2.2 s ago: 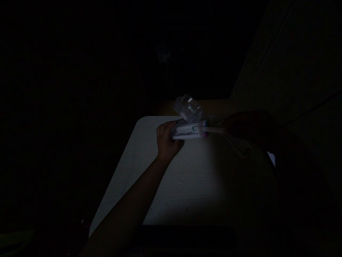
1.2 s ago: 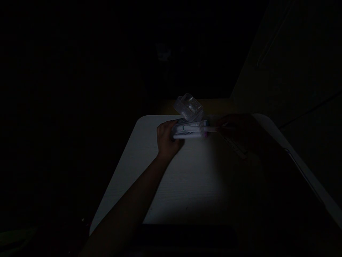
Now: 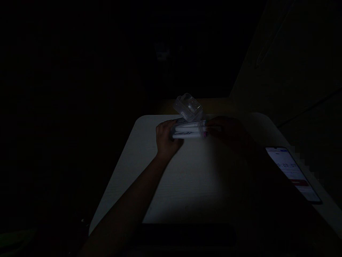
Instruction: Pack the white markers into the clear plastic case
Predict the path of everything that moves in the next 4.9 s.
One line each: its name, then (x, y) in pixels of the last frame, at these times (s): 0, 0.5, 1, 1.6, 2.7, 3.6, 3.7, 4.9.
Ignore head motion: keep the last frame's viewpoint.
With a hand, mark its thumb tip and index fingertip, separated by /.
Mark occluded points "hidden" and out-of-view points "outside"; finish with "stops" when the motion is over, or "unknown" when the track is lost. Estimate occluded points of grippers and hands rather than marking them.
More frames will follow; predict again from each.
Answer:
white marker with dark band: (196, 129) (195, 129) (194, 130) (193, 130) (191, 130) (189, 131) stops

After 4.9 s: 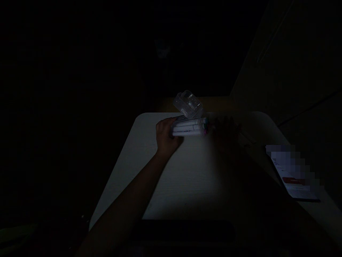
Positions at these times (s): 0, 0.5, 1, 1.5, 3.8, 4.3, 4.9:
right hand: (211, 128)/(217, 118) (208, 131)/(211, 119) (206, 130)/(207, 120) (203, 131)/(206, 122) unknown

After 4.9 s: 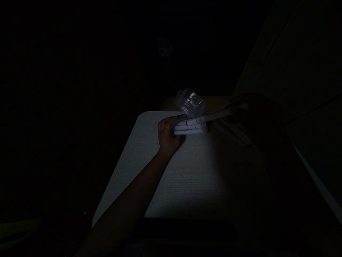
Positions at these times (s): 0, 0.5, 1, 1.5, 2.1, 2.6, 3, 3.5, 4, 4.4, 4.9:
white marker with red band: (217, 115) (209, 120) (206, 124) (205, 124) (201, 125) (199, 125) (196, 126) stops
right hand: (231, 106)/(230, 101) (227, 113)/(221, 115) (225, 117)/(218, 117) (223, 118)/(217, 117) (222, 121)/(215, 120) (216, 124)/(209, 122) (214, 125)/(207, 120) (214, 125)/(206, 121) (213, 126)/(205, 120) (214, 125)/(207, 121) (212, 126)/(208, 122)

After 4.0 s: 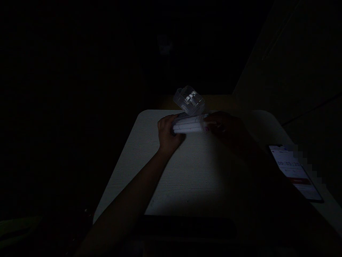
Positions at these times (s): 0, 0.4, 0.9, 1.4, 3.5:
right hand: (211, 126)/(203, 120) (212, 125)/(205, 121) (210, 125)/(206, 122) (209, 125)/(205, 122) (214, 121)/(224, 105)

